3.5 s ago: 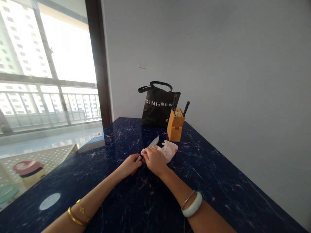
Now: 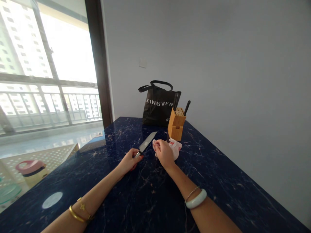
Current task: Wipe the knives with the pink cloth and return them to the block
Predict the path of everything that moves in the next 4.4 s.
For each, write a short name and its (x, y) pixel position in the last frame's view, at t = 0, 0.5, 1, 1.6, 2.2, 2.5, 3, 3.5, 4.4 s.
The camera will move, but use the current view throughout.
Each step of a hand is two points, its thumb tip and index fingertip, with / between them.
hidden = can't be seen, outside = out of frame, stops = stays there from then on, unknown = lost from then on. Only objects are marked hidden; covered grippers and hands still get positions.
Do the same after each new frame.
large knife with silver and black handle: (144, 145) (148, 154) (149, 152) (148, 147) (150, 145) (151, 145) (150, 151) (150, 143) (149, 148)
pink patterned cloth: (173, 150) (173, 150) (174, 150) (172, 150) (170, 151) (170, 151) (172, 153) (170, 151) (166, 155)
left hand: (144, 155)/(140, 153) (143, 163)/(144, 158) (143, 163)/(144, 157) (142, 161)/(142, 156) (142, 160)/(141, 157) (142, 160)/(141, 157) (145, 162)/(143, 159) (144, 150)/(146, 158) (134, 145)/(140, 163)
right hand: (157, 145)/(156, 144) (155, 146)/(153, 146) (161, 143)/(160, 142) (150, 150)/(149, 150) (145, 153)/(144, 154) (146, 153)/(145, 154) (165, 141)/(164, 142) (147, 149)/(146, 149) (136, 164)/(135, 163)

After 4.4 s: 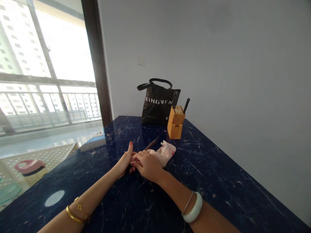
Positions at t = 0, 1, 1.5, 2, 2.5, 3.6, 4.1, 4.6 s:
large knife with silver and black handle: (148, 147) (143, 153) (147, 146) (148, 147) (146, 152) (144, 139) (142, 136) (194, 90)
pink patterned cloth: (165, 153) (167, 153) (166, 154) (165, 154) (169, 151) (166, 153) (155, 156) (155, 156)
left hand: (133, 144)/(139, 162) (143, 152)/(145, 150) (136, 143)/(147, 150) (135, 144)/(142, 147) (145, 153)/(143, 147) (130, 144)/(132, 140) (135, 143)/(125, 127) (140, 154)/(147, 150)
right hand: (135, 162)/(134, 161) (148, 150)/(148, 150) (143, 155)/(142, 154) (138, 157)/(138, 157) (151, 147)/(151, 148) (144, 149)/(143, 144) (143, 137)/(143, 138) (195, 83)/(196, 91)

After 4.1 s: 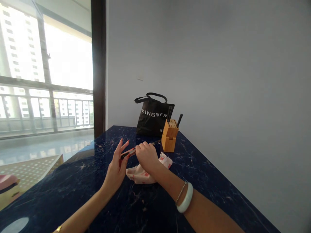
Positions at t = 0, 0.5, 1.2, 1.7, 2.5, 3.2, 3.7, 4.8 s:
large knife with silver and black handle: (138, 149) (187, 108) (190, 112) (188, 111) (180, 116) (178, 121) stops
small knife with black handle: (179, 120) (179, 120) (179, 120) (179, 120) hidden hidden (165, 119) (134, 157)
pink patterned cloth: (148, 172) (148, 172) (148, 172) (148, 172) (148, 172) (148, 172) (148, 172) (166, 166)
left hand: (130, 156)/(122, 140) (134, 168)/(141, 164) (134, 171)/(142, 170) (134, 173)/(143, 172) (134, 173)/(143, 172) (134, 175)/(143, 173) (137, 168)/(143, 166) (133, 161)/(135, 167)
right hand: (138, 150)/(138, 151) (186, 103)/(187, 109) (190, 106)/(191, 112) (187, 106)/(189, 111) (175, 113)/(176, 114) (181, 111)/(179, 118) (171, 122)/(167, 118) (145, 165)/(145, 167)

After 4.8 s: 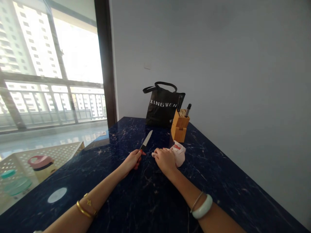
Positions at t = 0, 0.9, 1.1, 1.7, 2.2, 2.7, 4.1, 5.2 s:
small knife with black handle: (144, 146) (152, 151) (151, 150) (151, 151) (152, 152) (152, 153) (152, 152) (153, 151)
left hand: (143, 149)/(145, 154) (147, 157)/(148, 161) stops
right hand: (155, 153)/(155, 155) (155, 151)/(157, 153) (155, 151)/(156, 153) (155, 152)/(156, 153) (159, 148)/(159, 148) (169, 144)/(170, 143) (160, 149)/(161, 149) (156, 153)/(156, 152)

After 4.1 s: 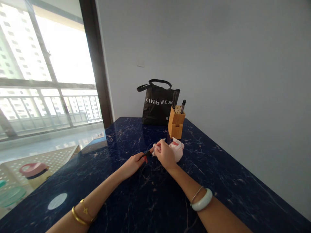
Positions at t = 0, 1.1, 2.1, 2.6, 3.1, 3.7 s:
right hand: (157, 147)/(158, 147) (153, 151)/(153, 150) (168, 140)/(168, 140) (161, 144)/(162, 143) (153, 152)/(154, 151) (166, 141)/(167, 142)

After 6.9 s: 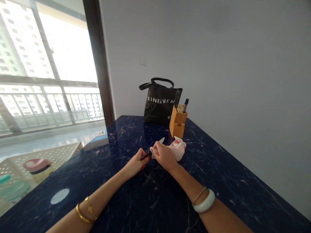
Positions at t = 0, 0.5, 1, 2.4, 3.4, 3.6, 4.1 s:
small knife with black handle: (151, 152) (151, 152) hidden (150, 153) (158, 147) (152, 152) (150, 151)
pink patterned cloth: (176, 150) (176, 149) (179, 149) (174, 151) stops
right hand: (154, 148)/(155, 148) (154, 149)/(154, 149) (166, 140)/(167, 141) (151, 149)/(152, 149) (145, 153)/(147, 154) (152, 149)/(152, 149) (153, 148)/(154, 148)

